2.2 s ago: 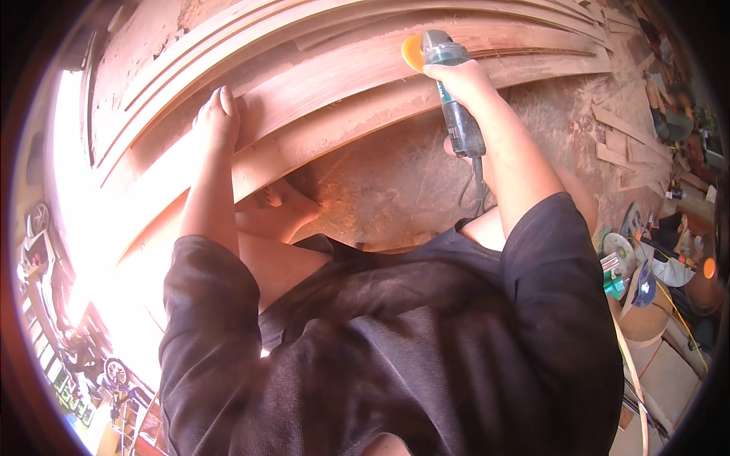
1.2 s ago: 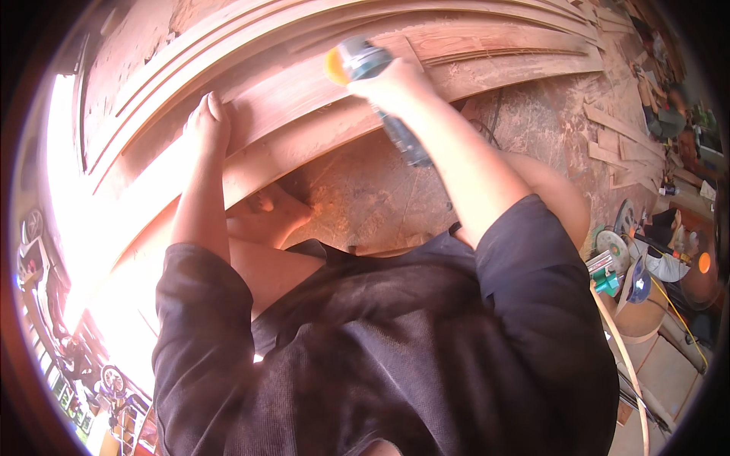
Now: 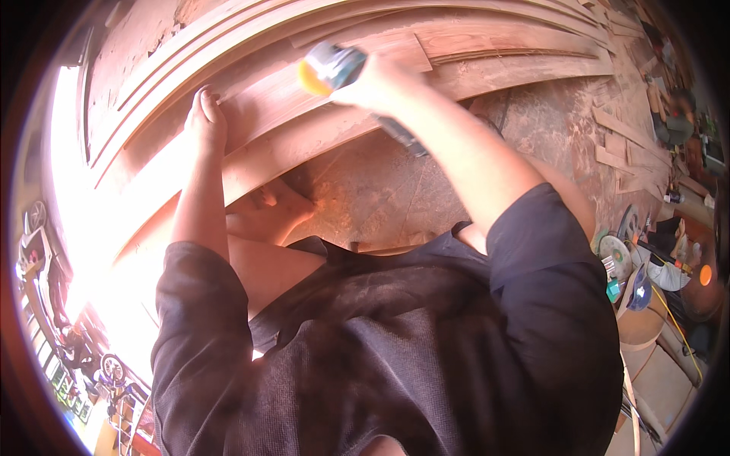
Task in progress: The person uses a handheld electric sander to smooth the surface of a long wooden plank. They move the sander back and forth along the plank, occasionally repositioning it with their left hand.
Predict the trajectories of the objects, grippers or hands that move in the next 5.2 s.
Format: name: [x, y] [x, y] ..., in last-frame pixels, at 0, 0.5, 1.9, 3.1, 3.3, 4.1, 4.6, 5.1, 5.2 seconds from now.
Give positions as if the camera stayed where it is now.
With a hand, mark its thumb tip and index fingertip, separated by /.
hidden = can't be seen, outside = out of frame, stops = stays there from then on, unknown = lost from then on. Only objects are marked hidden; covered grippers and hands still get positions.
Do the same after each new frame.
teal handheld electric sander: [365, 95] [374, 84] [451, 81] [355, 107] [325, 119] [289, 130] [437, 88] [386, 97] [432, 87]
left hand: [203, 95]/[209, 88] [209, 91]/[212, 84] [210, 93]/[212, 85] [207, 90]/[208, 82] [203, 91]/[205, 82] [192, 96]/[198, 82] stops
right hand: [337, 100]/[357, 76] [341, 78]/[363, 72] [412, 64]/[428, 65] [329, 106]/[357, 89] [311, 128]/[336, 96] [274, 136]/[304, 101] [408, 73]/[423, 75] [362, 102]/[382, 85] [399, 81]/[415, 73]

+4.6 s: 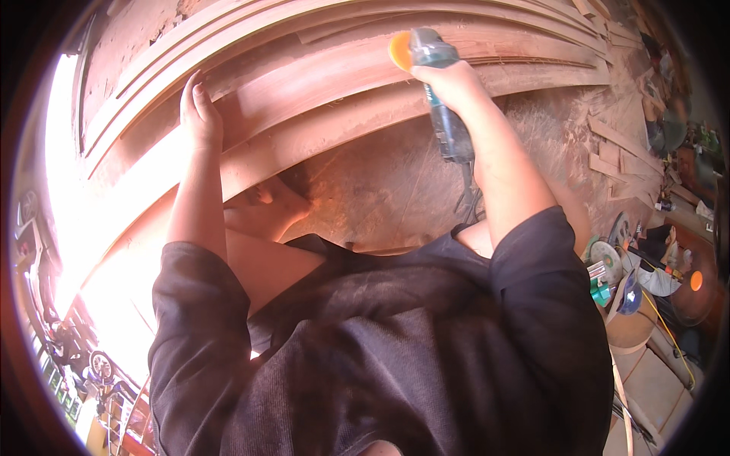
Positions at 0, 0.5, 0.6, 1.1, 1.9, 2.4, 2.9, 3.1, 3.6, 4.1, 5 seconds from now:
teal handheld electric sander: [443, 91] [392, 97] [438, 90] [346, 99] [370, 91] [462, 95] [343, 120] [440, 114] [598, 142] [629, 166] [606, 139]
long pale wooden plank: [237, 114] [237, 114] [237, 114] [237, 114] [237, 114] [237, 114] [237, 114] [237, 114] [202, 139] [298, 74] [383, 61]
left hand: [196, 85]/[199, 71] [191, 88]/[195, 75] [195, 86]/[198, 74] [209, 81]/[203, 71] [209, 80]/[205, 70] [207, 81]/[206, 70] [202, 83]/[203, 70] [210, 79]/[208, 69] [276, 134]/[272, 91] [513, 93]/[519, 43] [259, 112]/[259, 82]
right hand: [415, 75]/[430, 77] [369, 101]/[389, 85] [406, 82]/[421, 74] [328, 98]/[350, 80] [344, 89]/[365, 75] [427, 78]/[441, 76] [329, 130]/[354, 108] [408, 103]/[423, 89] [610, 120]/[587, 116] [630, 154]/[606, 128] [641, 142]/[608, 116]

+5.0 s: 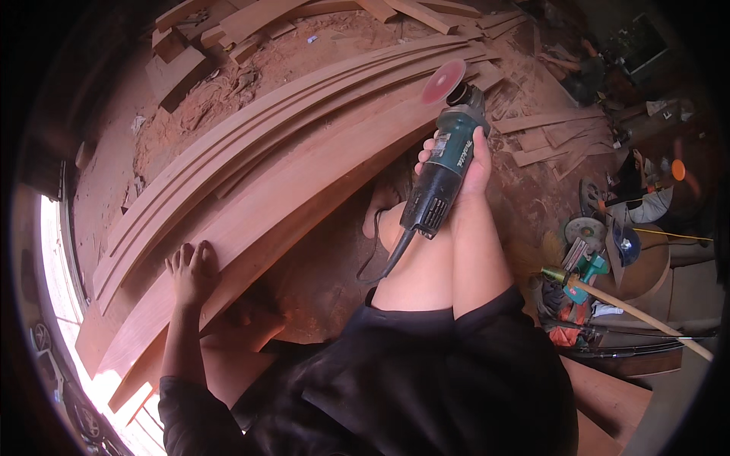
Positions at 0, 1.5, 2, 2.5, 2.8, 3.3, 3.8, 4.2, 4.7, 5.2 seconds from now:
teal handheld electric sander: [451, 154] [451, 163] [453, 158] [453, 152] [462, 147] [425, 160] [430, 162] [476, 168] [469, 168] [493, 180]
long pale wooden plank: [268, 199] [241, 151] [223, 155] stops
long red-streaked wooden plank: [305, 166] [305, 166] [237, 226] [218, 243] [195, 273] [253, 204] [302, 163] [306, 159] [318, 164] [363, 132]
left hand: [209, 262]/[201, 240] [203, 206]/[192, 185] [229, 259]/[211, 238] [241, 257]/[214, 238] [219, 260]/[185, 253] [246, 232]/[213, 211] [298, 198]/[272, 167] [291, 202]/[269, 171] [309, 205]/[283, 169] [368, 140]/[343, 130]
right hand: [486, 127]/[441, 133] [489, 136]/[447, 140] [498, 130]/[450, 124] [489, 128]/[446, 124] [491, 130]/[454, 121] [467, 126]/[424, 135] [473, 128]/[433, 133] [517, 147]/[475, 140] [513, 145]/[469, 138] [528, 163]/[495, 154]

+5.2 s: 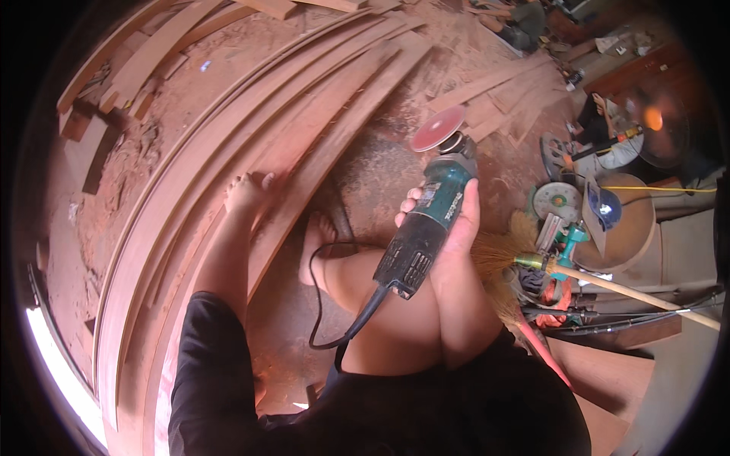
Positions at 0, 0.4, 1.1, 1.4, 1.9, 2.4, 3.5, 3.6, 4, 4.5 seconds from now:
teal handheld electric sander: [431, 217] [447, 198] [427, 216] [407, 219] [390, 218] [393, 175] [336, 212] [324, 228] [269, 287] [262, 300]
long red-streaked wooden plank: [257, 188] [275, 153] [247, 226] [236, 267] [223, 292] [225, 297] [218, 294] [217, 303] [207, 314] [194, 323]
left hand: [275, 181]/[247, 175] [291, 176]/[271, 144] [241, 289]/[208, 259] [206, 372]/[171, 350] [233, 328]/[196, 308] [239, 314]/[207, 288] [232, 310]/[198, 286] [230, 317]/[194, 295] [202, 394]/[163, 372] [193, 386]/[159, 364]
right hand: [478, 178]/[427, 180] [487, 170]/[445, 166] [476, 181]/[423, 185] [463, 175]/[405, 186] [440, 169]/[380, 182] [427, 147]/[375, 151] [367, 166]/[304, 181] [351, 177]/[289, 196] [262, 241]/[237, 260] [242, 262]/[228, 278]

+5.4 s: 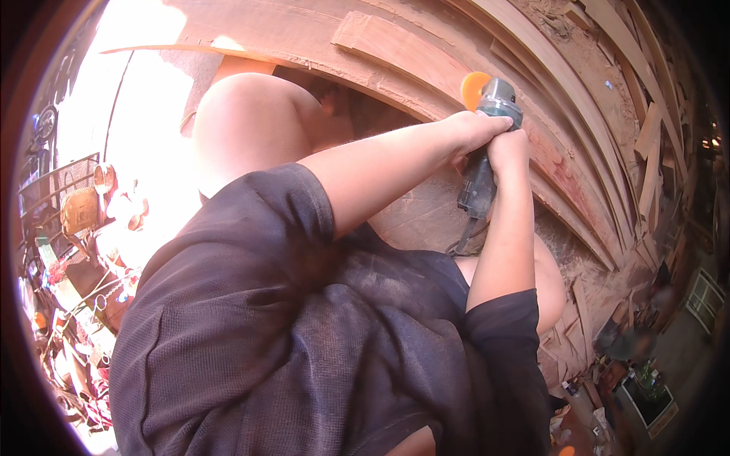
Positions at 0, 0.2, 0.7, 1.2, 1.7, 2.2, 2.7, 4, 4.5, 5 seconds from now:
teal handheld electric sander: [488, 142] [442, 106] [489, 146] [435, 102] [465, 133] [456, 125] [439, 116] [428, 84] [427, 82] [448, 98]
left hand: [513, 120]/[496, 131] [460, 72]/[455, 89] [506, 129]/[491, 141] [446, 70]/[445, 91] [476, 108]/[468, 123] [464, 101]/[461, 124] [445, 93]/[445, 115] [436, 44]/[436, 69] [436, 46]/[435, 67] [452, 65]/[449, 84]
right hand: [479, 112]/[482, 125] [421, 80]/[450, 96] [474, 120]/[485, 133] [413, 79]/[447, 93] [442, 105]/[459, 116] [431, 104]/[462, 112] [416, 97]/[453, 103] [410, 59]/[441, 72] [409, 58]/[437, 74] [421, 71]/[449, 87]

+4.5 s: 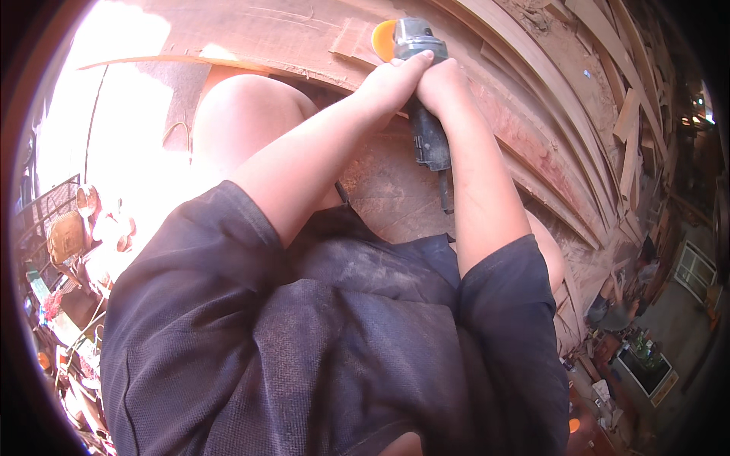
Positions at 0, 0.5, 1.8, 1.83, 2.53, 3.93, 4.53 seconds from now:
teal handheld electric sander: [424, 89] [444, 104] [427, 94] [429, 94] [420, 100] [470, 133] [524, 171]
left hand: [438, 56]/[431, 73] [451, 73]/[444, 89] [438, 65]/[437, 88] [438, 65]/[438, 89] [429, 75]/[429, 97] [487, 104]/[468, 114] [546, 157]/[529, 166]
right hand: [407, 65]/[431, 78] [419, 78]/[444, 91] [408, 75]/[435, 86] [409, 75]/[436, 86] [408, 85]/[431, 87] [460, 106]/[475, 119] [523, 149]/[518, 156]

